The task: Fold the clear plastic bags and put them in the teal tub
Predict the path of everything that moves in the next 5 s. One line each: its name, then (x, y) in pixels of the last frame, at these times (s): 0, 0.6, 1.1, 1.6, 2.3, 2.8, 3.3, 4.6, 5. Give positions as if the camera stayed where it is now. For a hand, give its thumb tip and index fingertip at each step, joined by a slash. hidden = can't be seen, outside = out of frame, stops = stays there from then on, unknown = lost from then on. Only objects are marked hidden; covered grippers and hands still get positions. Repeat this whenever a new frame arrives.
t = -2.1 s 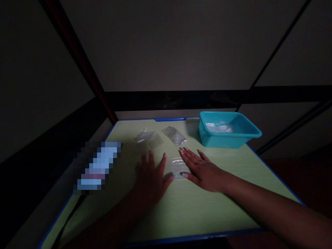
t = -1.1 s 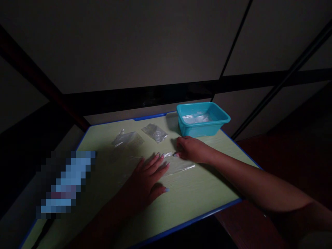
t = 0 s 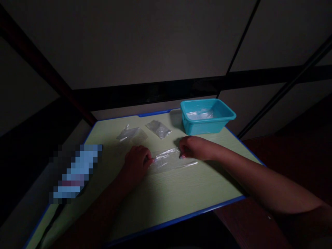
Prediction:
left hand: (152, 160)/(150, 161) (151, 161)/(151, 159) (147, 158)/(145, 155) (143, 152)/(137, 146) (163, 177)/(163, 155) (163, 178)/(163, 156) (175, 203)/(182, 177) (184, 223)/(181, 162) (150, 149)/(159, 154)
right hand: (182, 157)/(183, 154) (181, 150)/(181, 150) (172, 155)/(169, 141) (169, 166)/(163, 147) (179, 151)/(183, 147) (180, 155)/(175, 145) (177, 150)/(174, 143) (178, 160)/(179, 159) (170, 160)/(172, 156)

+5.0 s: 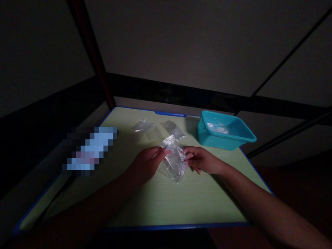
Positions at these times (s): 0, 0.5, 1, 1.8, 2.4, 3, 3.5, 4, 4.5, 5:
clear plastic bag: (173, 163) (171, 164) (169, 164) (169, 167) (173, 167) (175, 166) (173, 167) (171, 167) stops
left hand: (169, 147)/(173, 154) (164, 155)/(158, 164) (158, 158)/(159, 152) (169, 202)/(172, 155) (175, 202)/(174, 187) (174, 201)/(181, 194) (177, 199)/(184, 198) (165, 168)/(170, 149) (169, 172)/(175, 153) (171, 179)/(174, 153)
right hand: (183, 163)/(183, 160) (180, 161)/(178, 157) (179, 168)/(177, 169) (187, 173)/(173, 168) (184, 169)/(178, 173) (180, 164)/(179, 173) (181, 164)/(178, 171) (185, 165)/(179, 170) (185, 167)/(176, 169) (186, 170)/(174, 171)

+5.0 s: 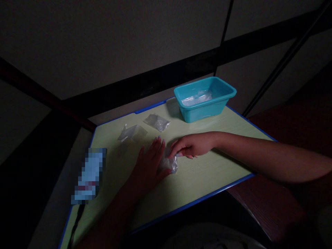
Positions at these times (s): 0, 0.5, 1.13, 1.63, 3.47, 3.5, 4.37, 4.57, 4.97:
clear plastic bag: (164, 159) (164, 159) (165, 157) (166, 160) (164, 159) (164, 159) (161, 146) (161, 148) (165, 147)
left hand: (171, 168)/(165, 144) (168, 167)/(164, 145) (177, 169)/(166, 147) (177, 170)/(162, 146) (172, 169)/(168, 148) (172, 169)/(168, 148) (149, 148)/(149, 151) (148, 148)/(146, 144) (173, 165)/(168, 142)
right hand: (178, 155)/(169, 161) (176, 157)/(170, 159) (174, 157)/(169, 155) (185, 190)/(172, 157) (181, 179)/(180, 169) (181, 179)/(180, 169) (173, 127)/(172, 136) (171, 132)/(176, 141) (174, 143)/(174, 143)

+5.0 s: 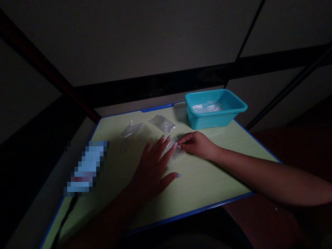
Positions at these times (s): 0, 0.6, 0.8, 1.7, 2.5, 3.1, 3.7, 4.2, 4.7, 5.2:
clear plastic bag: (169, 150) (171, 151) (169, 152) (169, 154) (170, 156) (176, 161) (177, 163) (176, 164) (174, 166) (176, 167)
left hand: (176, 170)/(173, 146) (181, 174)/(172, 146) (192, 194)/(180, 151) (187, 183)/(173, 151) (188, 182)/(176, 151) (191, 194)/(184, 155) (188, 189)/(179, 156) (187, 188)/(179, 155) (182, 182)/(171, 153) (182, 186)/(173, 154)
right hand: (178, 147)/(177, 148) (175, 153)/(176, 152) (175, 153)/(178, 155) (178, 157)/(182, 156) (181, 152)/(172, 147) (186, 157)/(182, 148) (184, 165)/(187, 153) (182, 161)/(176, 152) (181, 158)/(183, 162) (186, 156)/(174, 156)

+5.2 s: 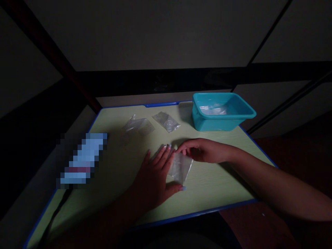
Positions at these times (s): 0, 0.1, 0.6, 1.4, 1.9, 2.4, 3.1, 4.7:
clear plastic bag: (177, 167) (177, 166) (171, 167) (172, 155) (168, 156) (167, 152) (163, 158) (165, 155)
left hand: (182, 187)/(175, 153) (182, 188)/(175, 153) (173, 173)/(164, 145) (168, 160)/(164, 170) (160, 153)/(158, 142) (178, 179)/(178, 154) (164, 162)/(152, 139) (159, 162)/(161, 144)
right hand: (189, 157)/(176, 155) (187, 158)/(174, 156) (186, 172)/(171, 176) (182, 157)/(178, 155) (179, 153)/(172, 141) (178, 150)/(174, 143) (172, 172)/(162, 149) (167, 165)/(160, 142)

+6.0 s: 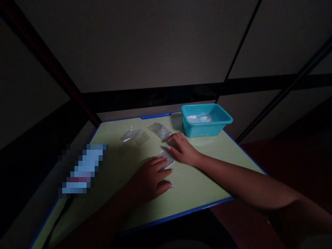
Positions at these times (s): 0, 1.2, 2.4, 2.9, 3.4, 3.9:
clear plastic bag: (165, 160) (169, 158) (167, 148) (168, 149) (167, 151) (166, 157)
left hand: (171, 185)/(171, 172) (172, 186)/(174, 170) (155, 154)/(153, 155) (155, 153)/(154, 152) (156, 153)/(157, 153) (157, 161)/(161, 158)
right hand: (168, 147)/(167, 143) (168, 153)/(167, 143) (174, 141)/(173, 135) (174, 142)/(172, 136) (173, 144)/(171, 137) (170, 150)/(167, 143)

